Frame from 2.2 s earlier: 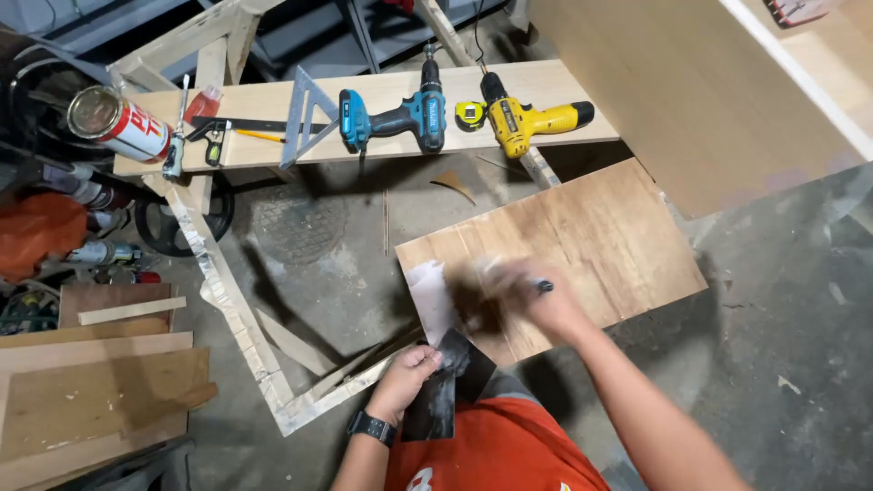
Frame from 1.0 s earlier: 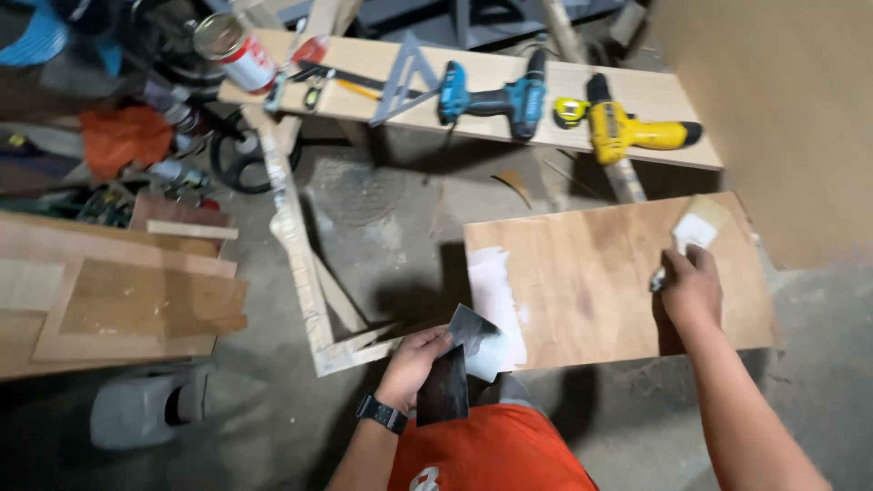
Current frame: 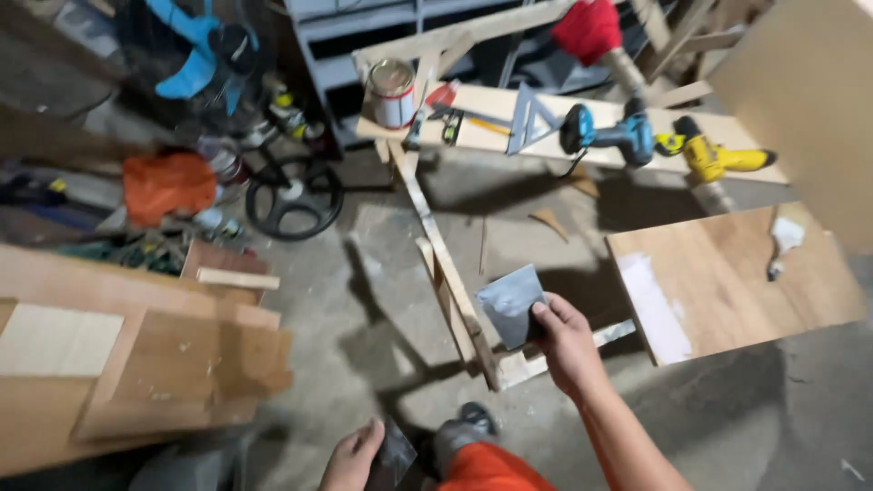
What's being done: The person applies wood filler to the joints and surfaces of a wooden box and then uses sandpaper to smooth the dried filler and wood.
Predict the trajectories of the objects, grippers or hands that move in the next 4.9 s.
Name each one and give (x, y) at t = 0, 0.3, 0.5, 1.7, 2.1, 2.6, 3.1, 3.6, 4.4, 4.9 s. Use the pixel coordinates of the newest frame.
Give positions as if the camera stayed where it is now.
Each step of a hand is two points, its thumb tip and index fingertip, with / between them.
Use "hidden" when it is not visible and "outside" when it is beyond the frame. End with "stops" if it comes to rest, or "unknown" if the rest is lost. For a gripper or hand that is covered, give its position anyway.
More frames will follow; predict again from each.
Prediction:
flat metal scraper blade: (513, 306) (485, 272) (453, 234) (360, 92) hidden hidden hidden hidden (324, 73) (350, 33)
flat metal scraper blade: (391, 457) (388, 406) (337, 298) (343, 104) hidden hidden hidden hidden (323, 75) (349, 34)
round metal can lid: (390, 76) (390, 76) (390, 76) (390, 76) (390, 76) (389, 95) (392, 97) (393, 96) (400, 102) (400, 102)
left hand: (379, 422)/(391, 435) (372, 403)/(387, 393) (326, 308)/(336, 307) (335, 86)/(313, 86) (335, 74)/(335, 84) (354, 132)/(351, 142) (351, 140)/(358, 150) (361, 133)/(364, 144) (308, 68)/(316, 59) (345, 42)/(353, 38)
right hand: (536, 306)/(526, 304) (508, 275)/(496, 265) (472, 239)/(470, 233) (339, 126)/(344, 125) (419, 92)/(423, 91) (382, 109)/(382, 70) (387, 104)/(385, 74) (380, 114)/(381, 69) (411, 148)/(430, 143) (426, 140)/(437, 143)

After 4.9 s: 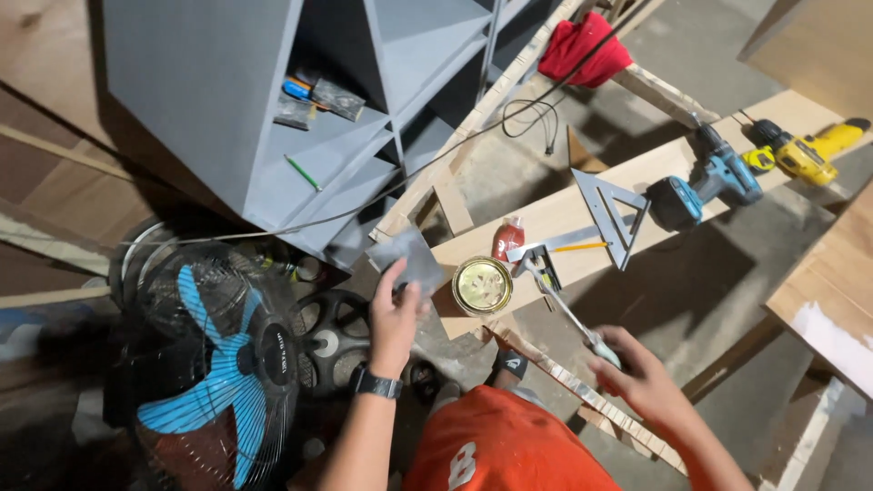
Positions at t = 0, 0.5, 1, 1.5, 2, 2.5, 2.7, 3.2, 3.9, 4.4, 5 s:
flat metal scraper blade: (406, 263) (456, 239) (477, 242) (473, 239) (464, 238) (454, 238) (453, 239) (452, 241) (434, 255) (436, 250) (431, 248)
flat metal scraper blade: (406, 266) (455, 241) (477, 244) (473, 240) (464, 239) (454, 238) (453, 237) (452, 241) (434, 255) (436, 250) (431, 248)
red and white tin can: (483, 288) (487, 287) (475, 299) (476, 297) (476, 294) (474, 293) (471, 295) (472, 297) (472, 299) (470, 299) (486, 294)
round metal can lid: (483, 285) (487, 285) (475, 297) (476, 295) (476, 293) (474, 292) (472, 294) (472, 296) (472, 298) (470, 298) (486, 291)
long screwdriver: (578, 325) (592, 316) (581, 325) (564, 331) (558, 331) (560, 340) (555, 361) (547, 368) (555, 382) (531, 385) (552, 369)
left hand: (415, 284)/(408, 261) (525, 310)/(457, 248) (488, 338)/(475, 252) (488, 324)/(476, 249) (493, 313)/(467, 247) (483, 304)/(457, 240) (468, 300)/(455, 239) (466, 300)/(453, 242) (461, 308)/(432, 256) (453, 302)/(435, 251) (458, 296)/(430, 249)
right hand: (591, 360)/(589, 344) (585, 350)/(586, 358) (581, 356)/(584, 349) (583, 356)/(587, 334) (581, 355)/(578, 336) (577, 368)/(577, 340) (573, 388)/(571, 359) (563, 398)/(562, 372) (563, 410)/(571, 388) (540, 416)/(544, 396) (558, 404)/(567, 387)

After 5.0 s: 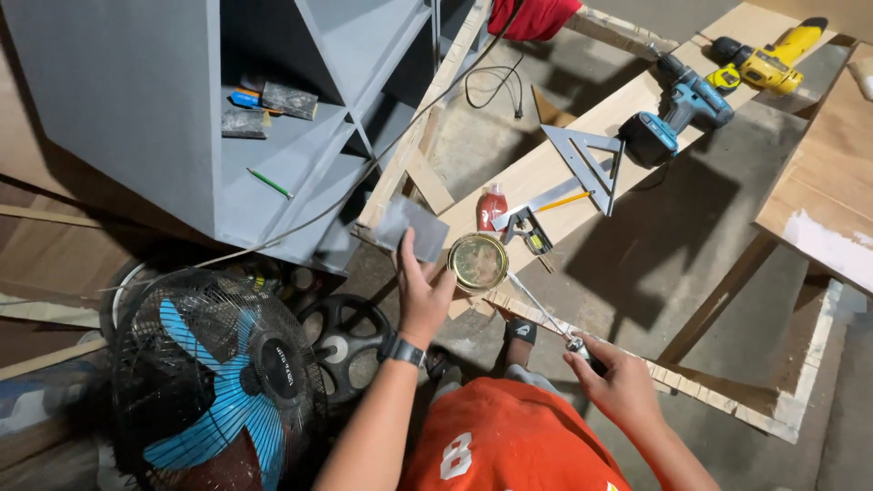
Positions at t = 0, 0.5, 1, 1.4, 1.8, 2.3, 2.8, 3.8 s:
flat metal scraper blade: (412, 229) (457, 197) (462, 196) (466, 199) (472, 203) (472, 204) (471, 206) (491, 204)
flat metal scraper blade: (412, 229) (457, 197) (462, 196) (466, 199) (472, 203) (472, 204) (471, 206) (491, 204)
red and white tin can: (477, 265) (486, 260) (486, 259) (488, 255) (491, 256) (492, 255) (490, 253) (502, 266)
round metal can lid: (477, 262) (485, 257) (485, 256) (487, 251) (490, 253) (492, 251) (490, 250) (502, 263)
long screwdriver: (557, 325) (559, 335) (558, 335) (554, 338) (554, 341) (543, 348) (533, 342) (533, 344)
left hand: (448, 272)/(411, 231) (493, 250)/(463, 200) (498, 247)/(467, 200) (507, 256)/(471, 202) (509, 264)/(478, 203) (509, 261)/(479, 204) (507, 260)/(478, 205) (516, 275)/(498, 215)
right hand: (568, 358)/(575, 340) (569, 365)/(579, 340) (570, 366)/(579, 341) (562, 367)/(567, 355) (567, 367)/(568, 340) (549, 376)/(549, 356) (549, 368)/(549, 342) (535, 363)/(537, 331)

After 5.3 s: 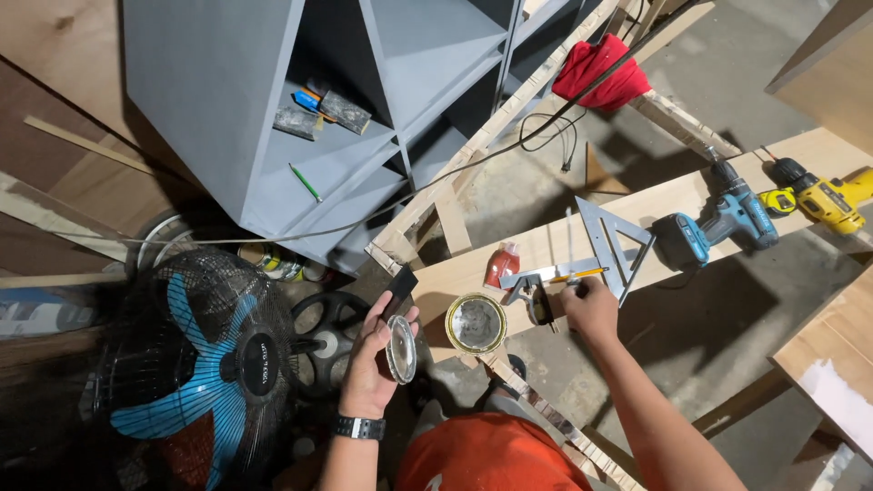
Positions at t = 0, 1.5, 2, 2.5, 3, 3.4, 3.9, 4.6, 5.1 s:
flat metal scraper blade: (400, 289) (394, 287) (402, 289) (405, 273) (455, 250) (429, 280) (383, 313) (497, 267) (706, 404)
flat metal scraper blade: (400, 289) (394, 287) (402, 289) (405, 273) (455, 250) (429, 280) (383, 313) (459, 285) (569, 349)
round metal can lid: (401, 349) (397, 349) (403, 348) (416, 324) (479, 318) (580, 233) (558, 230) (555, 238) (555, 238)
long screwdriver: (573, 269) (629, 255) stops
yellow pencil: (578, 276) (569, 301) (560, 294) (559, 302) stops
left hand: (387, 327)/(390, 294) (381, 327)/(384, 295) (387, 326)/(392, 295) (403, 304)/(396, 276) (475, 286)/(446, 250) (424, 297)/(424, 285) (381, 329)/(356, 308) (474, 279)/(475, 259) (570, 329)/(540, 336)
right hand: (570, 290)/(573, 298) (597, 310)/(586, 294) (565, 303)/(566, 308) (540, 291)/(543, 283) (485, 343)/(492, 332) (601, 243)/(596, 243) (558, 259)/(554, 241) (514, 291)/(535, 264) (723, 423)/(730, 415)

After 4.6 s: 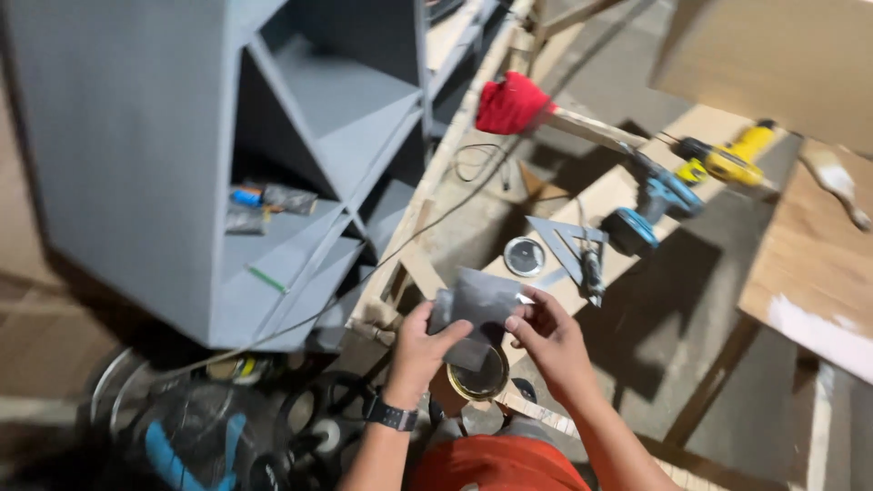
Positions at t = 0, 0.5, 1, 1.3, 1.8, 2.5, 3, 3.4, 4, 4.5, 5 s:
flat metal scraper blade: (487, 303) (711, 369) (700, 437) (753, 456) (750, 430) (770, 451) (780, 435) (736, 422) (670, 417) (672, 427) (676, 425)
flat metal scraper blade: (457, 331) (578, 359) (636, 419) (643, 410) (644, 394) (650, 405) (663, 395) (645, 386) (655, 378) (659, 386) (654, 379)
left hand: (470, 321)/(464, 302) (572, 340)/(548, 357) (637, 381)/(640, 374) (642, 388)/(636, 363) (626, 358)/(626, 357) (637, 396)/(651, 390) (661, 411)/(679, 355) (643, 423)/(669, 363) (635, 417)/(649, 397) (639, 422)/(657, 409) (631, 416)/(650, 409)
right hand: (510, 320)/(519, 289) (732, 381)/(734, 372) (719, 446)/(712, 428) (786, 452)/(770, 439) (787, 429)/(772, 417) (781, 453)/(766, 442) (785, 444)/(776, 431) (738, 449)/(741, 404) (690, 453)/(675, 410) (678, 450)/(673, 406) (688, 464)/(683, 405)

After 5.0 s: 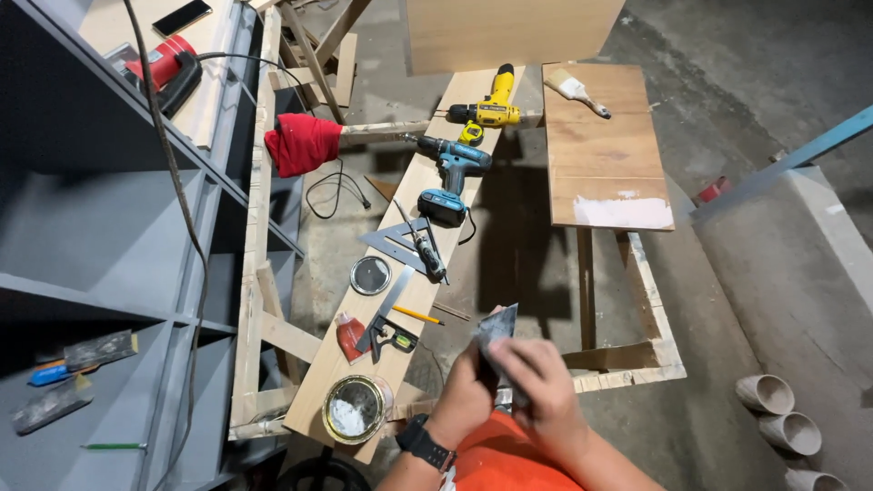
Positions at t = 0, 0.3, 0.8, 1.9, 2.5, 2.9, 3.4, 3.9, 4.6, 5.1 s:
flat metal scraper blade: (502, 366) (497, 343) (489, 341) (572, 316) (543, 347) (579, 336) (561, 348) (557, 333) (576, 360) (559, 337)
flat metal scraper blade: (496, 327) (486, 331) (478, 332) (490, 356) (487, 351) (501, 350) (508, 357) (494, 354) (499, 338) (507, 344)
left hand: (492, 369)/(505, 354) (488, 367)/(492, 311) (484, 364)/(489, 369) (491, 361)/(500, 364) (493, 357)/(499, 369) (460, 374)/(501, 328) (460, 363)/(499, 325) (492, 361)/(504, 331) (450, 366)/(492, 316) (481, 361)/(506, 316)
right hand: (527, 390)/(495, 347) (532, 373)/(503, 325) (527, 380)/(500, 328) (571, 307)/(570, 306) (541, 338)/(541, 330) (579, 340)/(569, 331) (588, 368)/(558, 331) (562, 336)/(556, 325) (581, 363)/(550, 335) (561, 330)/(560, 323)

